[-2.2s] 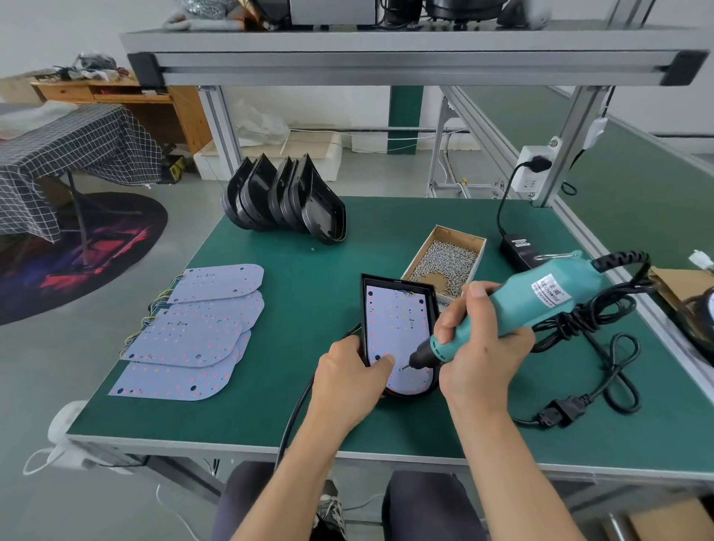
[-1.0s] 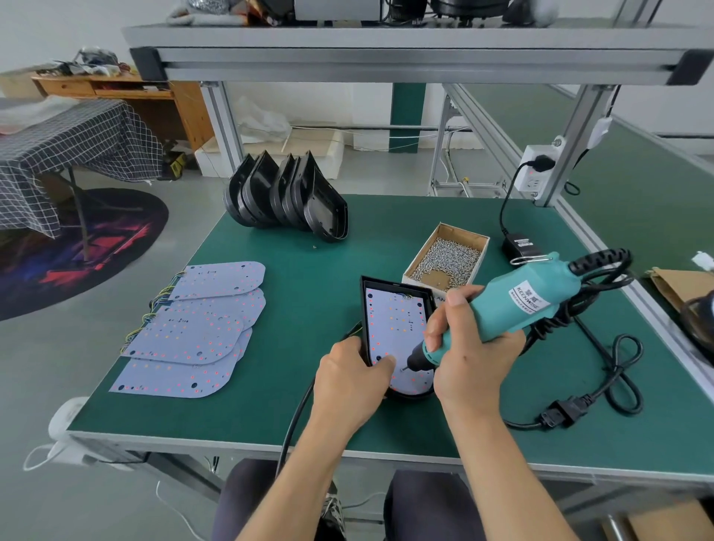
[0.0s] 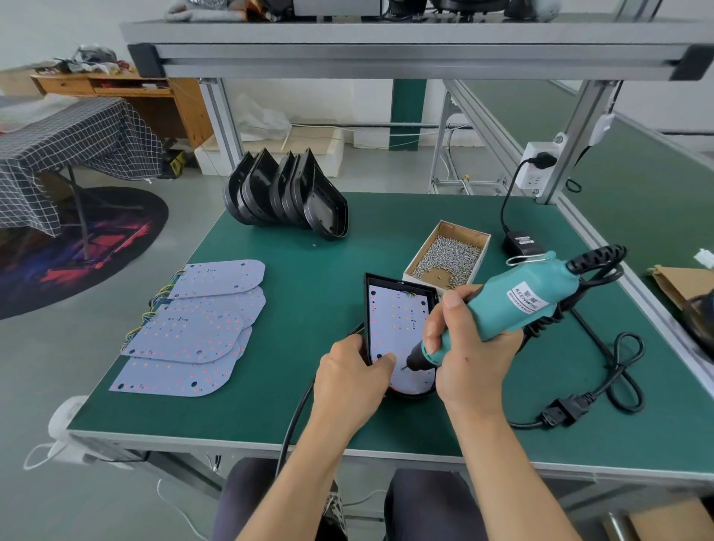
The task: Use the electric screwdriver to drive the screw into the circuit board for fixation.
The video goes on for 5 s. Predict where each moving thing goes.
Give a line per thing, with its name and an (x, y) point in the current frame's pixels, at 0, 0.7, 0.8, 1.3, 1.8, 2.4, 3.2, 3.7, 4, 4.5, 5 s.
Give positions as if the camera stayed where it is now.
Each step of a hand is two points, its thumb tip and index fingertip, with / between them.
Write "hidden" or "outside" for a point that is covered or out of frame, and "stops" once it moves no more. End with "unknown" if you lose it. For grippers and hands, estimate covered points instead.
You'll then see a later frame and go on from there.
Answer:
teal electric screwdriver: (501, 307) (553, 339) (551, 340) (544, 351) (548, 350) (580, 309) (573, 317) (551, 294) (505, 264) (492, 252) (496, 244)
black casing with fitted circuit board: (399, 335) (416, 336) (416, 336) (416, 336) (416, 336) (416, 336) (416, 336) (416, 336) (404, 338) stops
small silver screw: hidden hidden hidden hidden hidden hidden (433, 333) (419, 313) (387, 297) (379, 300) (381, 297)
left hand: (387, 350)/(375, 360) (381, 326)/(361, 339) (385, 304)/(380, 312) (436, 267)/(440, 272) (443, 260)/(443, 262) (422, 315)/(427, 336) (422, 334)/(427, 337) (383, 318)/(369, 306) (382, 313)/(364, 328) (380, 319)/(360, 329) (381, 313)/(362, 326)
right hand: (447, 293)/(450, 301) (566, 302)/(543, 295) (563, 303)/(538, 297) (554, 317)/(531, 312) (553, 319)/(537, 317) (601, 270)/(581, 275) (592, 278)/(570, 284) (563, 261)/(545, 267) (499, 235)/(487, 243) (467, 230)/(456, 238) (466, 222)/(455, 231)

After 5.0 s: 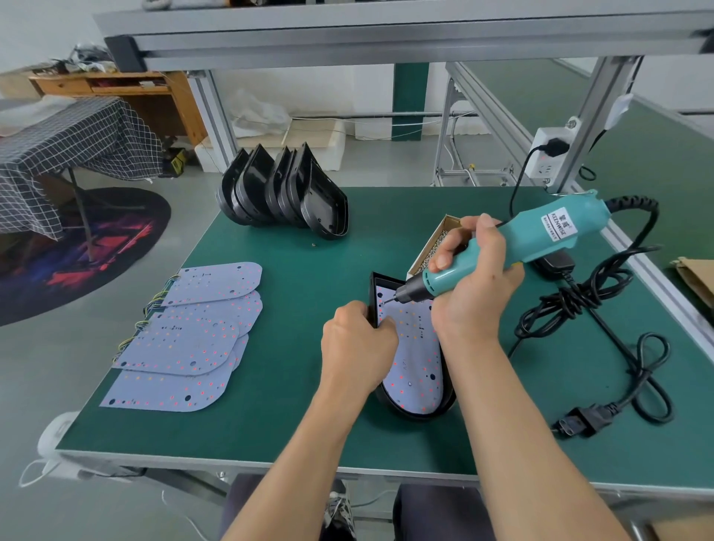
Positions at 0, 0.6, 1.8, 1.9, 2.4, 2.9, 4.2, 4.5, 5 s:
teal electric screwdriver: (508, 244) (504, 239) (493, 233) (488, 231) (482, 230) (573, 241) (559, 327) stops
left hand: (383, 318)/(363, 334) (382, 318)/(365, 333) (380, 319)/(363, 337) (380, 319)/(364, 337) (381, 319)/(364, 339) (388, 313)/(360, 343) (443, 274)/(455, 273) (444, 275)/(453, 276) (443, 264)/(456, 261)
right hand: (474, 220)/(462, 230) (465, 217)/(453, 228) (442, 214)/(446, 225) (440, 214)/(444, 230) (437, 211)/(434, 224) (537, 207)/(524, 218) (552, 293)/(538, 302) stops

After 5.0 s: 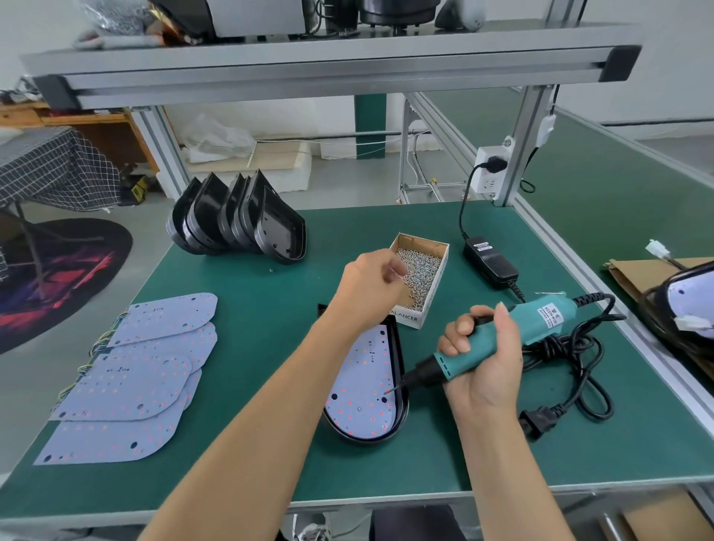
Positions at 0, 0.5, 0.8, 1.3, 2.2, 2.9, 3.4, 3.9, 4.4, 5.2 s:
teal electric screwdriver: (498, 338) (503, 334) (506, 336) (504, 342) (497, 296) (485, 291) (478, 287) (464, 277) stops
small silver screw: hidden (368, 378) (367, 374) (371, 378) (386, 342) (382, 341) (380, 340) hidden hidden hidden
left hand: (394, 282)/(405, 279) (361, 352)/(367, 373) (354, 359)/(365, 373) (360, 370)/(366, 378) (337, 370)/(317, 373) (336, 369)/(319, 378) stops
right hand: (490, 305)/(476, 314) (516, 290)/(494, 302) (524, 289)/(498, 302) (518, 298)/(494, 312) (475, 266)/(466, 282) (465, 261)/(453, 275) (453, 260)/(444, 274) (438, 255)/(429, 275) (432, 257)/(430, 275) (438, 254)/(429, 270)

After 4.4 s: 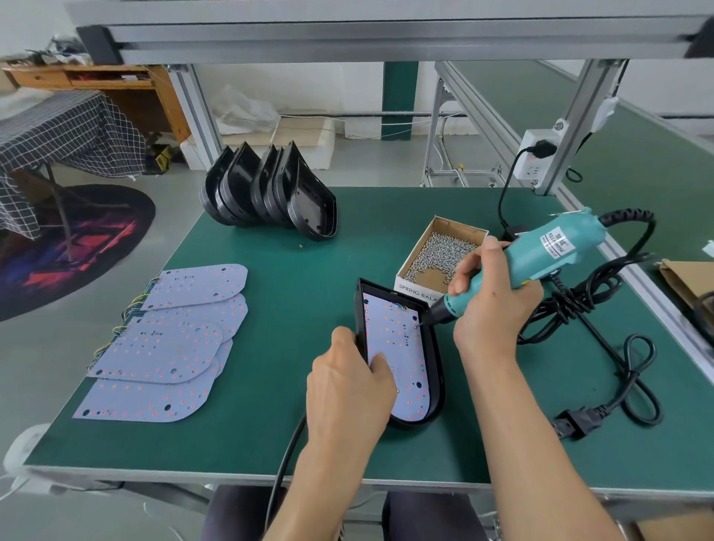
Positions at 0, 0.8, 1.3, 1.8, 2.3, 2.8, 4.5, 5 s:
teal electric screwdriver: (518, 263) (522, 266) (544, 251) (509, 331) (491, 336) stops
black casing with fitted circuit board: (398, 352) (398, 353) (395, 355) (387, 359) (373, 352) (272, 206) (598, 338) outside
left hand: (370, 349)/(354, 359) (370, 350)/(354, 360) (366, 353)/(351, 361) (362, 355)/(338, 363) (339, 343)/(336, 351) (248, 239)/(254, 214) (549, 331)/(567, 299) (372, 309)/(388, 314)
right hand: (483, 242)/(480, 261) (491, 239)/(480, 255) (513, 220)/(507, 239) (496, 318)/(507, 328) (477, 325)/(507, 324) (329, 490)/(315, 485) (558, 377)/(563, 330) outside

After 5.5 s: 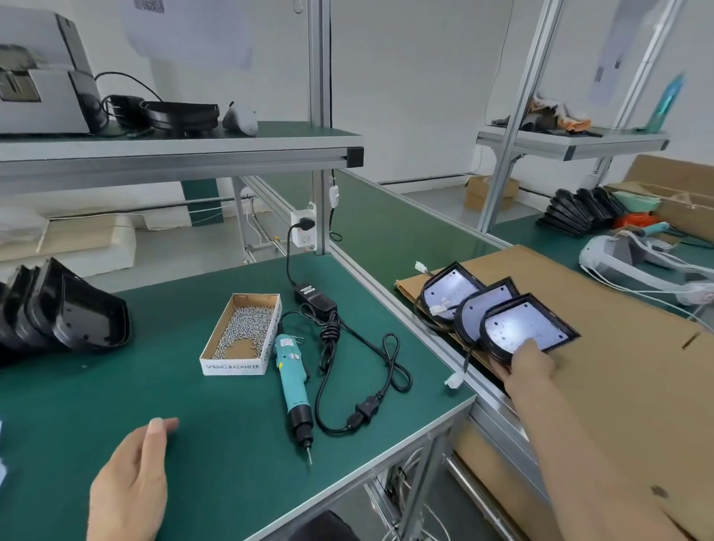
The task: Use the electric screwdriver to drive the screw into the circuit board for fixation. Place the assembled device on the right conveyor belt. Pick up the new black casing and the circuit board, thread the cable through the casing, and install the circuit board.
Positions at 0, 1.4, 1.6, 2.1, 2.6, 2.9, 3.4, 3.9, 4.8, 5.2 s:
empty black casing: (89, 312) (89, 312) (89, 312) (81, 309) (129, 379) (166, 433) (133, 432) (140, 442) stops
left hand: (152, 424)/(182, 421) (121, 437)/(111, 474) (113, 437)/(91, 482) (96, 430)/(83, 481) (82, 430)/(77, 482) (79, 436)/(61, 489) outside outside outside outside
right hand: (517, 348)/(512, 343) (151, 420)/(155, 404) (130, 400)/(130, 393) (85, 351)/(96, 351) (146, 435)/(163, 433) (187, 497)/(193, 498) (65, 531)/(70, 510) outside outside outside

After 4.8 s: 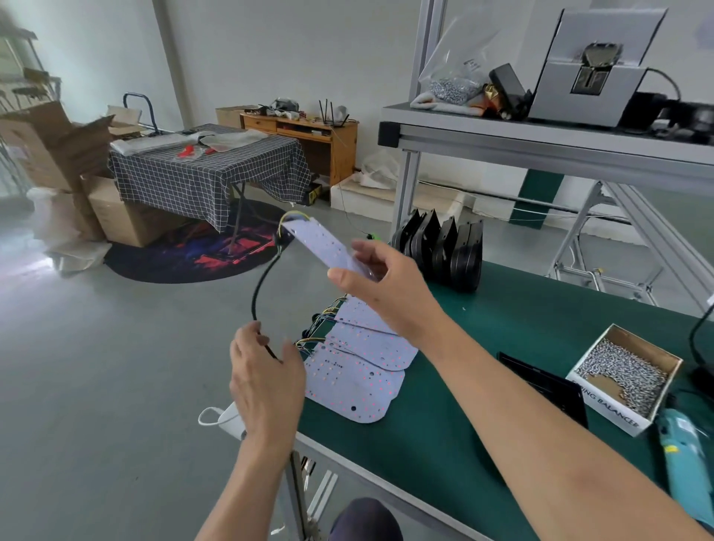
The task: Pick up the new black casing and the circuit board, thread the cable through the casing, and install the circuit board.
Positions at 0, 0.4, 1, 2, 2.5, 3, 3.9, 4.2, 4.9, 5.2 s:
empty black casing: (547, 393) (547, 393) (547, 393) (547, 393) (547, 393) (547, 393) (550, 437) (552, 439) (564, 454) (560, 453)
white circuit board with cable: (329, 251) (479, 137) (526, 268) (635, 407) outside outside outside outside outside outside
left hand: (287, 344)/(262, 328) (261, 306)/(246, 320) (349, 257)/(347, 284) (532, 306)/(513, 332) (608, 302)/(567, 320) (526, 325)/(520, 329) (522, 396)/(516, 391) (521, 397)/(518, 389) (535, 440)/(540, 393) (538, 455)/(541, 403)
right hand: (332, 278)/(346, 247) (482, 172)/(460, 151) (539, 306)/(553, 262) (595, 412)/(657, 420) (544, 426)/(556, 401) (599, 372)/(584, 388) (555, 359)/(544, 364) (537, 370)/(528, 371) (586, 372)/(555, 388) (596, 371)/(551, 388)

